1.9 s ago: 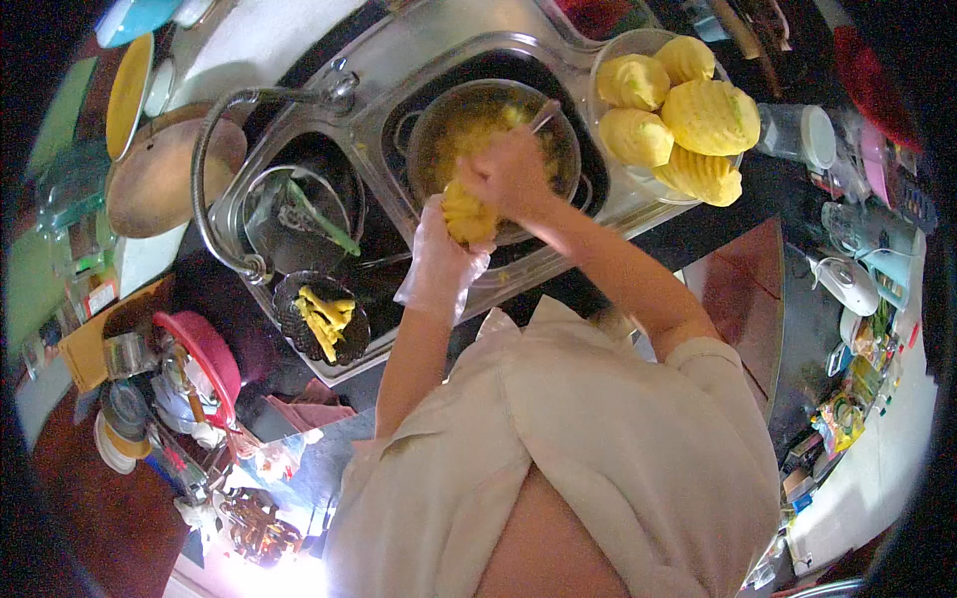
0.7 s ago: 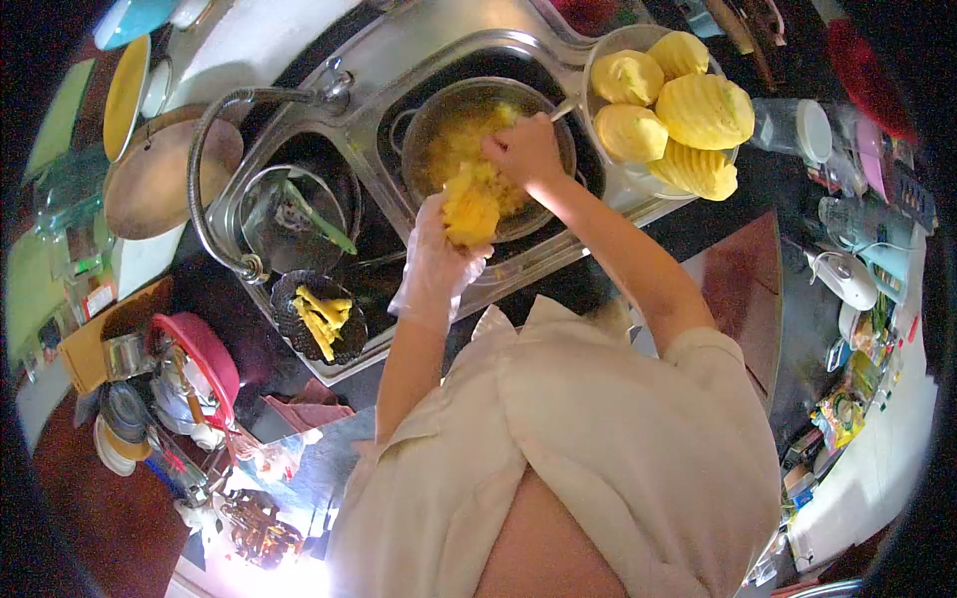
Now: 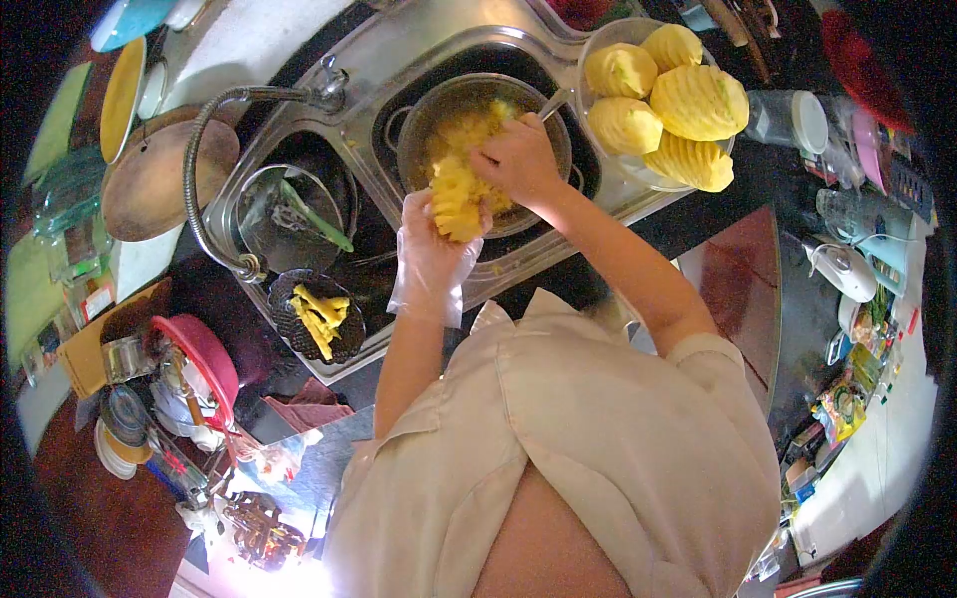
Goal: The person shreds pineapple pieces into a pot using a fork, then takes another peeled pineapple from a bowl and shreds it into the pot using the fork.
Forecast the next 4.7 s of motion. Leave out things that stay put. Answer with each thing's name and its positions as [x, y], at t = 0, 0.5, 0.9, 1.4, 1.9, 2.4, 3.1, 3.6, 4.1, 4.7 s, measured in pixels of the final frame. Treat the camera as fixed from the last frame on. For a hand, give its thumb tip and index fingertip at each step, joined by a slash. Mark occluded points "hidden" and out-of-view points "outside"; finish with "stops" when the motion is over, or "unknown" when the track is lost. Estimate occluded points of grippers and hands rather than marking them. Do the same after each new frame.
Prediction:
metal fork: [517, 135] [504, 119] [508, 126] [501, 132] [507, 121] [499, 134] [516, 134] [531, 133] [513, 123] [496, 137]
left hand: [432, 192]/[455, 180] [483, 220]/[451, 199] [478, 214]/[445, 194] [460, 203]/[446, 187] [474, 216]/[456, 192] [471, 218]/[450, 192] [423, 184]/[448, 184] [418, 180]/[444, 177] [479, 219]/[451, 191] [470, 202]/[451, 183]
right hand: [472, 156]/[491, 158] [453, 136]/[477, 142] [461, 144]/[483, 149] [450, 150]/[473, 154] [454, 143]/[479, 148] [448, 158]/[468, 164] [470, 126]/[493, 147] [480, 132]/[500, 147] [469, 143]/[489, 150] [453, 164]/[474, 167]

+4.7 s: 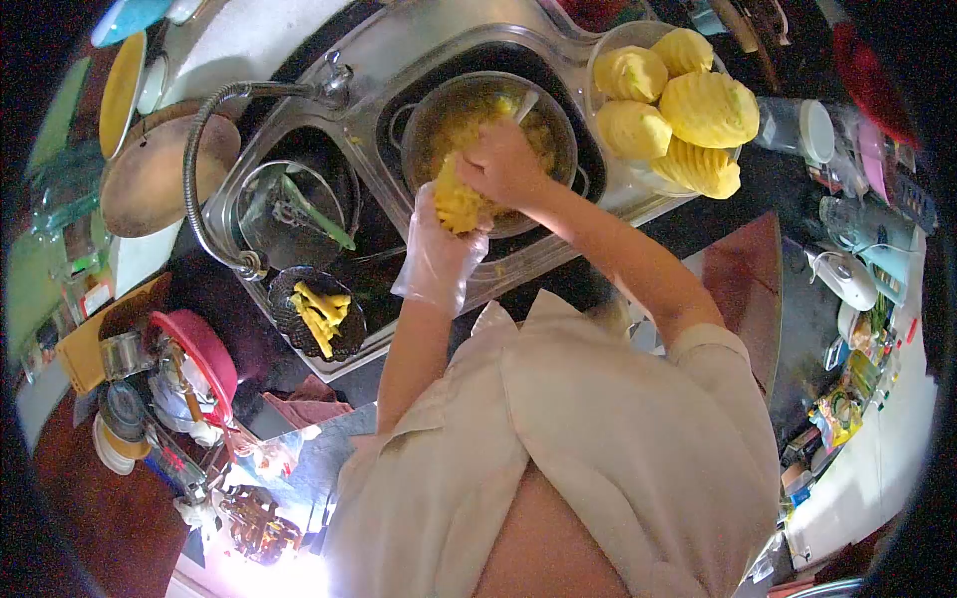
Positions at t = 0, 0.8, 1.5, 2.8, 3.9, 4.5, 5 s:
metal fork: [502, 138] [518, 122] [525, 130] [518, 173] [510, 149] [512, 142] [501, 136]
peeled pineapple piece: [456, 197] [460, 202] [464, 201] [472, 184] [456, 202] stops
left hand: [475, 202]/[456, 182] [457, 196]/[458, 188] [468, 202]/[463, 186] [444, 177]/[478, 162] [432, 180]/[451, 179] [462, 204]/[458, 195] [458, 203]/[453, 194]
right hand: [458, 164]/[479, 167] [475, 148]/[493, 152] [477, 147]/[497, 152] [501, 179]/[499, 182] [471, 148]/[494, 157] [466, 166]/[488, 171] [456, 169]/[478, 168]

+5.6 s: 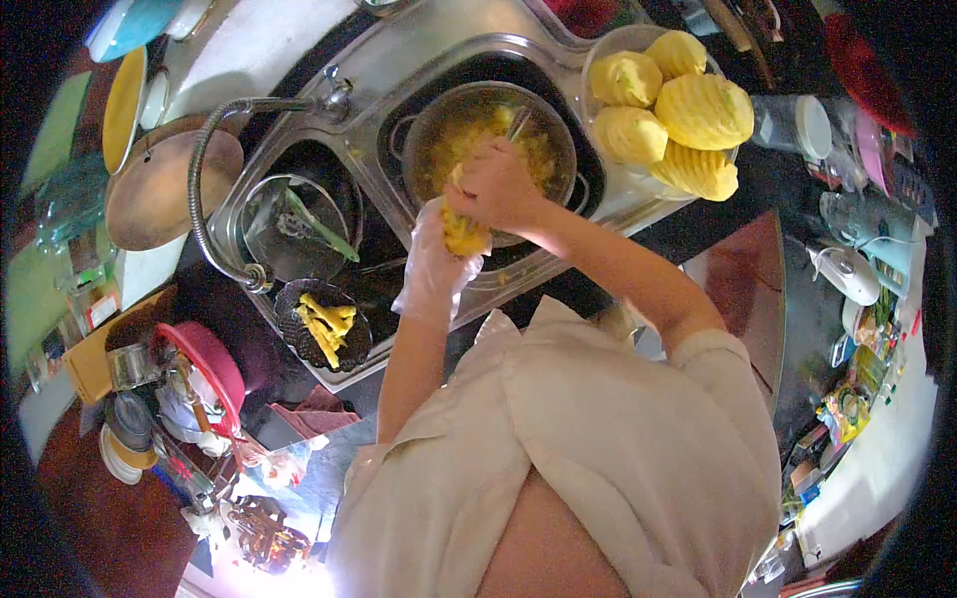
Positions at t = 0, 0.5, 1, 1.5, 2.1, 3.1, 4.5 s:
metal fork: [499, 154] [515, 131] [520, 134] [512, 148] [509, 153] [516, 137] [477, 213]
left hand: [469, 210]/[465, 197] [447, 197]/[463, 197] [446, 200]/[466, 196] [475, 215]/[464, 202] [464, 210]/[468, 201] [483, 227]/[473, 215] [446, 223]/[460, 219]
right hand: [456, 176]/[475, 179] [475, 164]/[493, 164] [475, 148]/[496, 153] [465, 178]/[484, 177] [463, 176]/[482, 179] [459, 143]/[485, 148] [467, 218]/[477, 213]

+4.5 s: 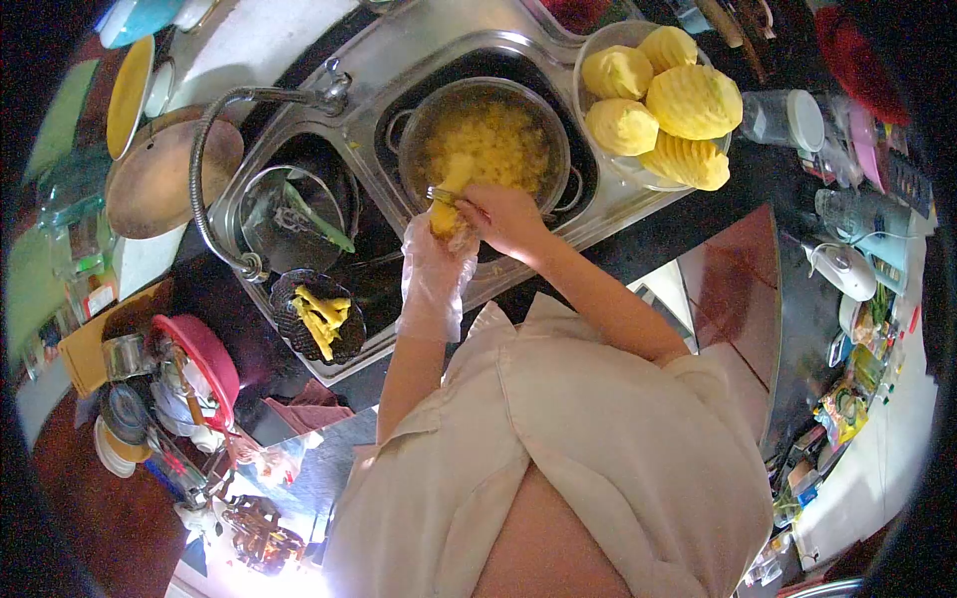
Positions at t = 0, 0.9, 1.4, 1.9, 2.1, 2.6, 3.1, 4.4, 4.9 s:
metal fork: [471, 205] [481, 177] [456, 207] [513, 172] [502, 185] [475, 204] [482, 176] [495, 159] [490, 174]
peeled pineapple piece: [449, 197] [435, 198] [441, 205] [445, 200] [451, 193] [455, 193] [453, 197] [468, 204] [461, 196]
left hand: [440, 214]/[454, 210] [423, 207]/[442, 210] [426, 207]/[444, 220] [432, 212]/[446, 201] [437, 207]/[458, 205] [448, 201]/[458, 219] [456, 216]/[459, 229] [471, 205]/[483, 212] [471, 209]/[471, 214]
right hand: [460, 209]/[470, 205] [467, 175]/[478, 179] [444, 209]/[453, 206] [498, 166]/[504, 161] [485, 181]/[486, 175] [461, 212]/[464, 202] [476, 170]/[479, 167] [470, 170]/[469, 165] [485, 172]/[492, 174]

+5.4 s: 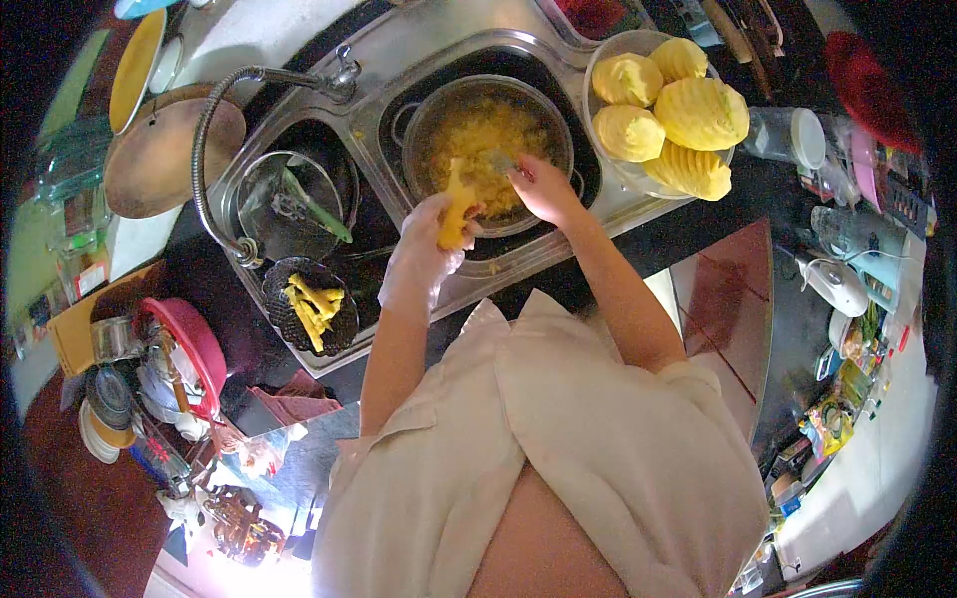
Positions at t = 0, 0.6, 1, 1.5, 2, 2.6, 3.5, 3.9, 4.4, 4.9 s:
metal fork: [525, 175] [487, 197] [475, 200] [514, 168] [513, 149] [496, 188] [525, 159] [483, 200] [490, 178] [517, 164]
peeled pineapple piece: [456, 205] [469, 196] [450, 186] [449, 189] [470, 200] [461, 190] [452, 191] [471, 191] [460, 209] [460, 213]
left hand: [466, 204]/[467, 198] [468, 202]/[470, 211] [441, 196]/[446, 206] [445, 202]/[457, 211] [457, 194]/[471, 195] [474, 207]/[473, 217] [461, 205]/[469, 205] [470, 203]/[473, 210] [453, 216]/[456, 222] [442, 213]/[468, 205]
right hand: [509, 169]/[515, 174] [479, 198]/[485, 199] [469, 202]/[473, 194] [497, 165]/[500, 166] [480, 148]/[481, 149] [481, 185]/[490, 191] [509, 153]/[516, 150] [476, 203]/[484, 204] [475, 180]/[479, 177] [492, 159]/[497, 173]

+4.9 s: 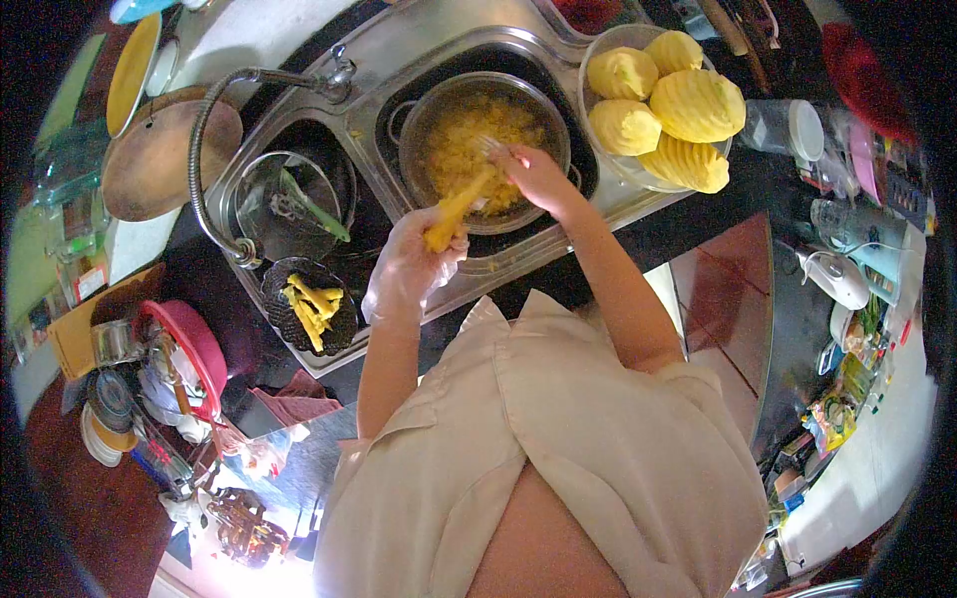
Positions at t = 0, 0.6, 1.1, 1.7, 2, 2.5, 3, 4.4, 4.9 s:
metal fork: [514, 160] [478, 191] [513, 165] [505, 189] [502, 181] [475, 202] [498, 177] [507, 176] [472, 197]
peeled pineapple piece: [458, 209] [469, 197] [454, 195] [458, 167] [467, 184] [460, 191] [455, 196] [459, 201] [460, 186]
left hand: [439, 210]/[465, 201] [468, 208]/[468, 214] [442, 208]/[446, 208] [465, 173]/[474, 175] [474, 206]/[476, 214] [464, 225]/[464, 220] [457, 233]/[462, 221] [448, 199]/[458, 207] [459, 196]/[463, 211]
right hand: [488, 156]/[494, 170] [472, 193]/[477, 191] [494, 163]/[508, 164] [482, 189]/[487, 190] [488, 183]/[493, 192] [465, 201]/[476, 201] [489, 176]/[495, 175] [489, 172]/[485, 170] [467, 201]/[472, 195]

